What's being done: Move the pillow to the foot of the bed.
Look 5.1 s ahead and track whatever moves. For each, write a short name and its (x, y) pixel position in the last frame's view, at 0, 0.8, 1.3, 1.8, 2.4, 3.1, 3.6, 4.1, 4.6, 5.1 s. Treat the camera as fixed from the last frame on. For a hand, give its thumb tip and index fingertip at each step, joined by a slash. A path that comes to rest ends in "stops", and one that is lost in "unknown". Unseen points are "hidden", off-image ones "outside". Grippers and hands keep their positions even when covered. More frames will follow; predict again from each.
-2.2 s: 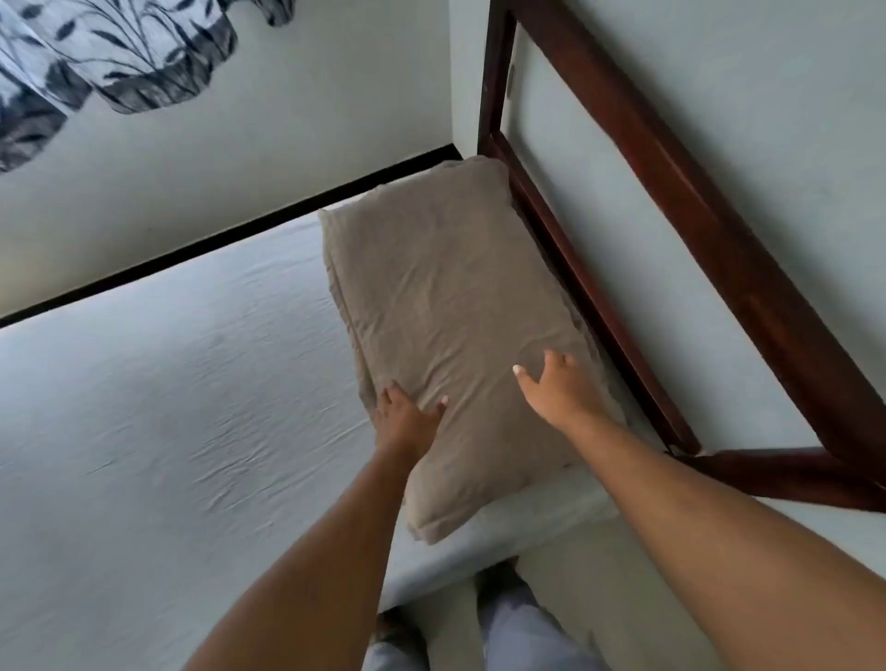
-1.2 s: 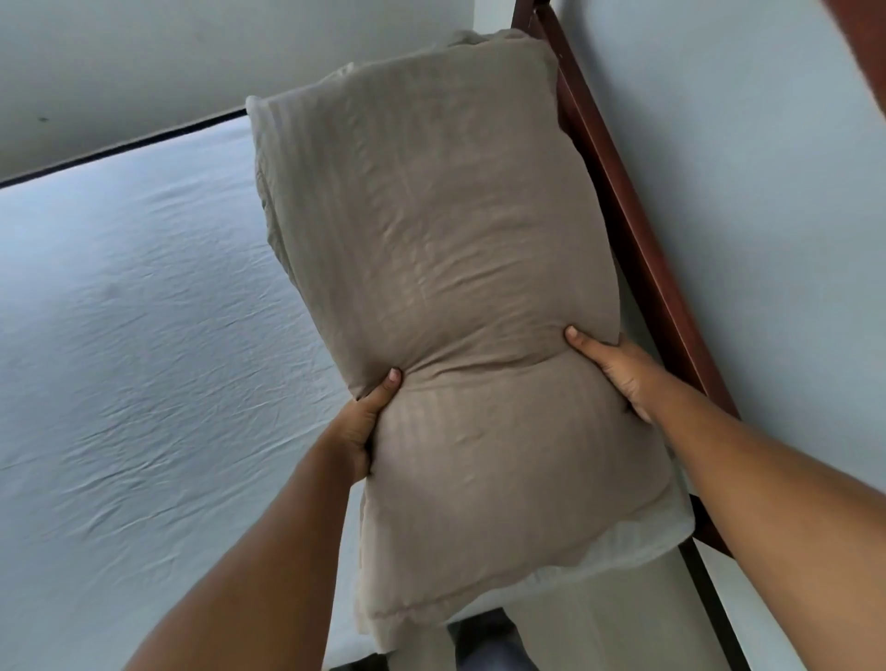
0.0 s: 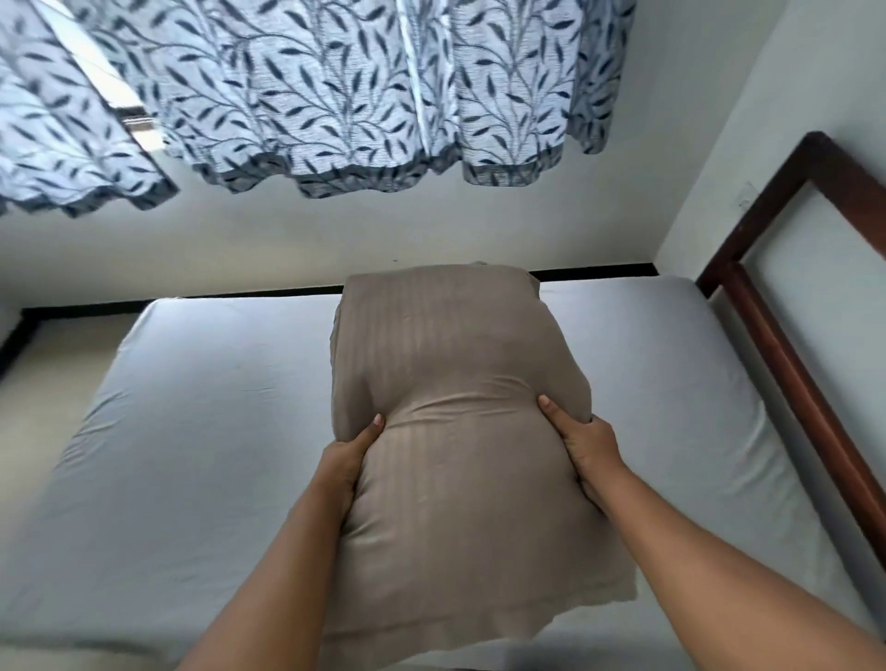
beige striped pillow: (464, 422) (169, 444) (94, 400) (129, 417) (117, 402) stops
light grey bed sheet: (277, 429) (277, 429) (277, 429) (277, 429) (277, 429) (277, 429) (100, 482) (92, 472) (99, 446) (73, 473)
left hand: (386, 416)/(375, 434) (80, 459)/(95, 482) (35, 401)/(43, 410) (65, 439)/(64, 463) (4, 520)/outside outside outside outside outside outside
right hand: (539, 402)/(547, 412) (230, 412)/(260, 421) (134, 385)/(168, 389) (164, 436)/(212, 430) (53, 506)/(71, 474) outside outside outside outside outside

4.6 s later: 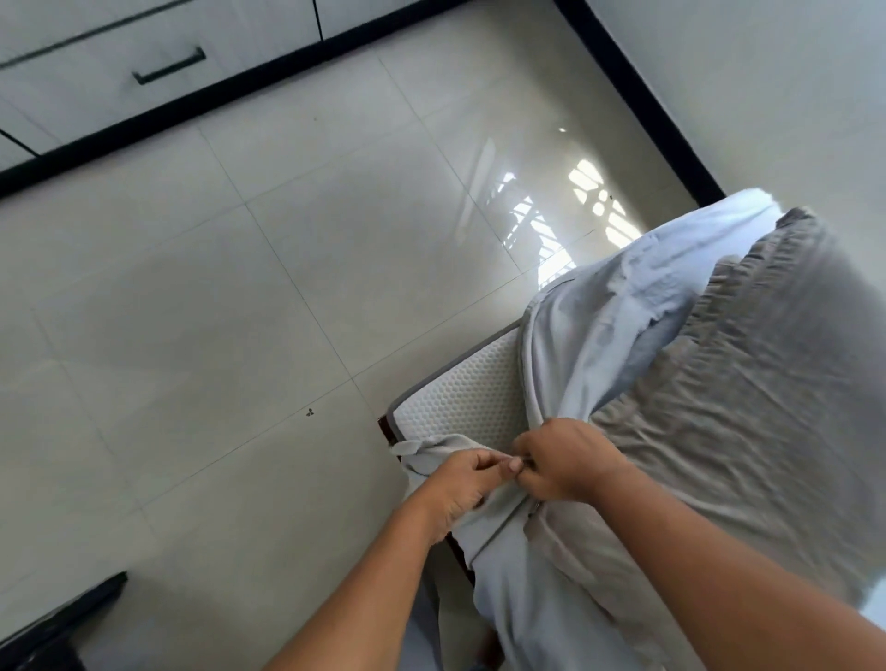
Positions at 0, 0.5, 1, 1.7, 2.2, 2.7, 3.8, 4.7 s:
light grey bed sheet: (595, 346) (567, 363) outside outside outside outside (752, 297) outside
left hand: (523, 459)/(522, 471) (435, 439)/(442, 435) (502, 441)/(486, 412) (536, 244)/(553, 219) (672, 164)/(693, 147) (869, 130)/(864, 122) (771, 213)/(778, 204) outside
right hand: (518, 466)/(538, 464) (491, 444)/(474, 412) (524, 454)/(545, 437) (554, 279)/(596, 301) (672, 189)/(684, 224) (870, 151)/(854, 193) (785, 195)/(757, 218) (875, 192)/(871, 206)

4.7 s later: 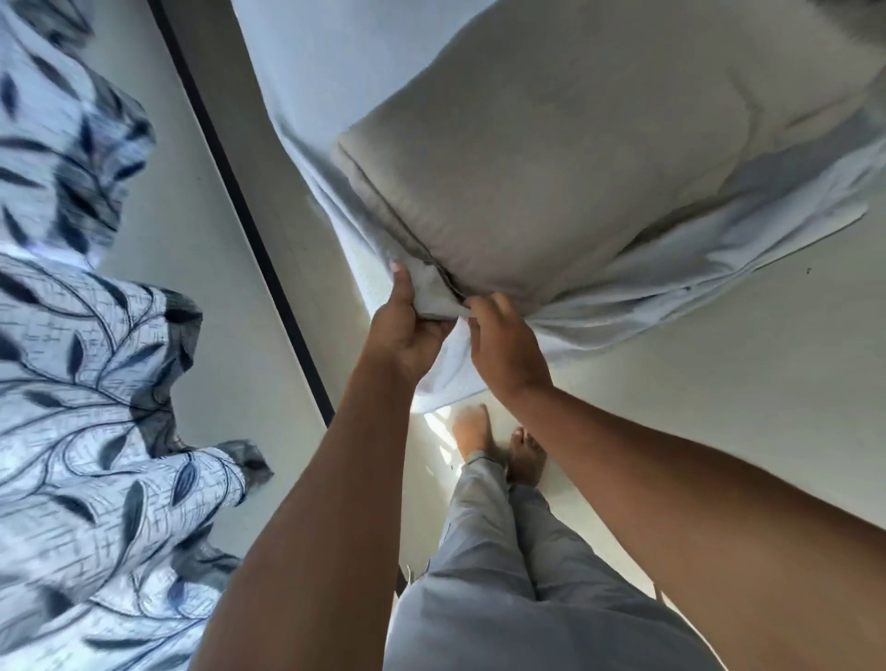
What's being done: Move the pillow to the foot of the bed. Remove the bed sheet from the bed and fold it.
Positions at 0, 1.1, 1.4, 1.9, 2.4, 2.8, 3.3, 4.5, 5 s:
light grey bed sheet: (339, 69) outside outside outside outside outside outside outside outside
left hand: (404, 263)/(443, 270) (351, 144)/(337, 122) (296, 54)/(281, 40) outside outside outside outside outside outside
right hand: (475, 325)/(472, 314) (380, 161)/(412, 147) (298, 47)/(338, 27) outside outside outside outside outside outside

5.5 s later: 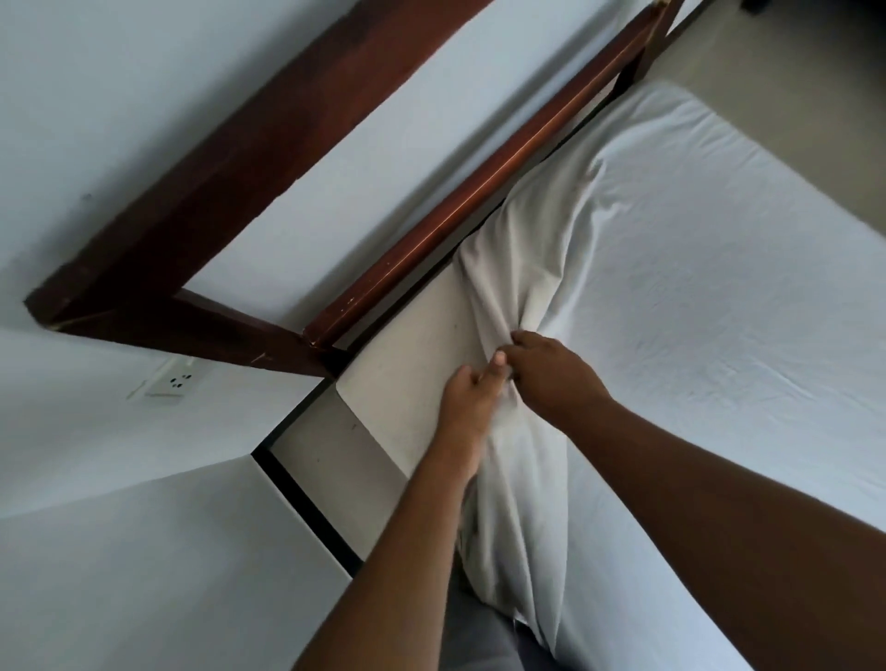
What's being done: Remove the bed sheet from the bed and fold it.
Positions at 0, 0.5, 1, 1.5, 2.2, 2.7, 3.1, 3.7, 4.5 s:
light grey bed sheet: (734, 332) (623, 393) (623, 393) (623, 393) (631, 358) (702, 384) (756, 383) (736, 427) outside
left hand: (505, 354)/(505, 381) (486, 344)/(471, 323) (557, 251)/(588, 185) (553, 227)/(575, 199) (548, 251)/(572, 198) (554, 264)/(574, 232) (480, 307)/(445, 289) (503, 350)/(492, 347) (618, 356)/(607, 344)
right hand: (517, 367)/(501, 362) (567, 354)/(576, 323) (627, 228)/(648, 207) (626, 200)/(650, 130) (642, 192)/(643, 194) (689, 252)/(685, 243) (563, 332)/(577, 303) (500, 389)/(492, 372) (658, 420)/(636, 433)

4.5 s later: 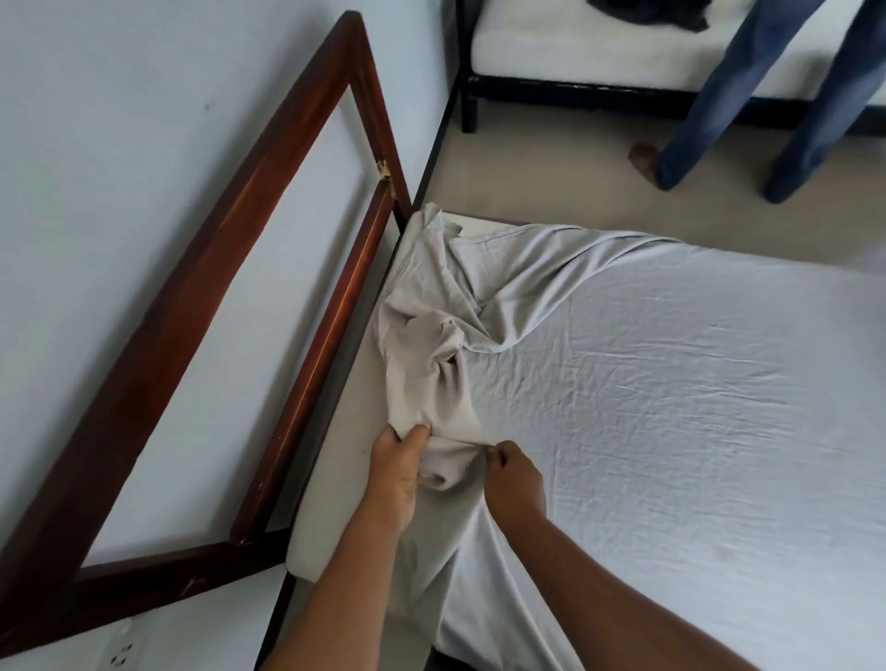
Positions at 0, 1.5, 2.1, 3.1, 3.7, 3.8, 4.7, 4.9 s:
light grey bed sheet: (678, 429) outside outside outside outside outside outside outside
left hand: (435, 424)/(430, 418) (626, 347)/(606, 342) (640, 300)/(628, 306) (882, 285)/(833, 266) outside outside outside outside
right hand: (499, 448)/(491, 466) outside outside outside outside outside outside outside

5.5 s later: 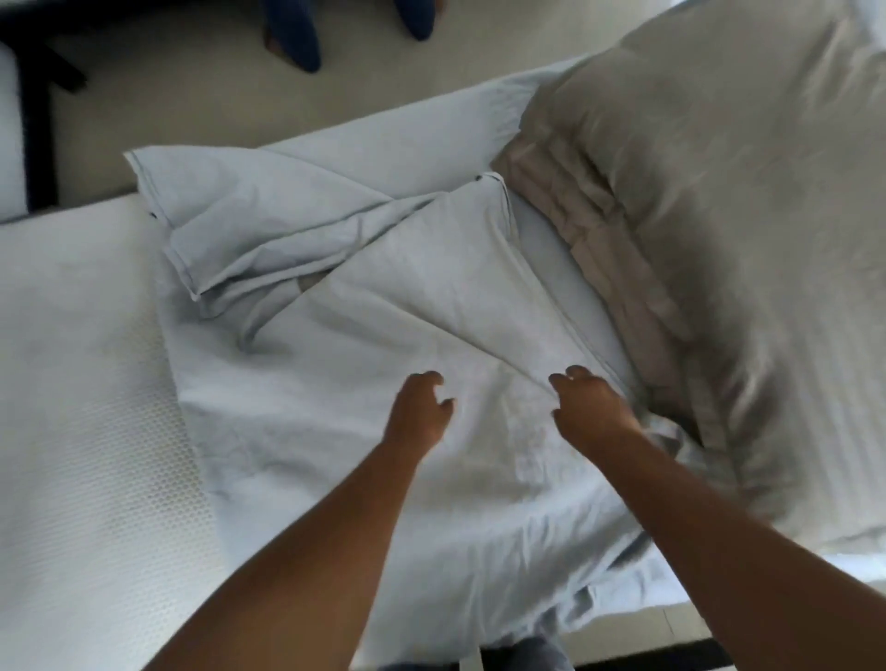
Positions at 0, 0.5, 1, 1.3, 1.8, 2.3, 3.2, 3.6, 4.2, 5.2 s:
beige striped pillow: (761, 249) (761, 249) (761, 249) (761, 249) (761, 249) (761, 249) (761, 249) (761, 249) (746, 276) (712, 322)
light grey bed sheet: (415, 360) (398, 349) (397, 312) (401, 314) (390, 307) (409, 328) stops
left hand: (449, 405)/(437, 387) (350, 255)/(345, 245) (410, 96)/(417, 99) (455, 128)/(455, 104) (470, 375)/(473, 302) (509, 442)/(521, 352) (612, 500)/(576, 448) (836, 418)/(731, 415) (857, 314)/(753, 339) (746, 206)/(697, 202)
right hand: (562, 410)/(555, 384) (478, 321)/(460, 247) (483, 302)/(475, 232) (482, 318)/(491, 233) (529, 314)/(566, 235) (524, 411)/(542, 358) (712, 423)/(741, 381) outside outside outside

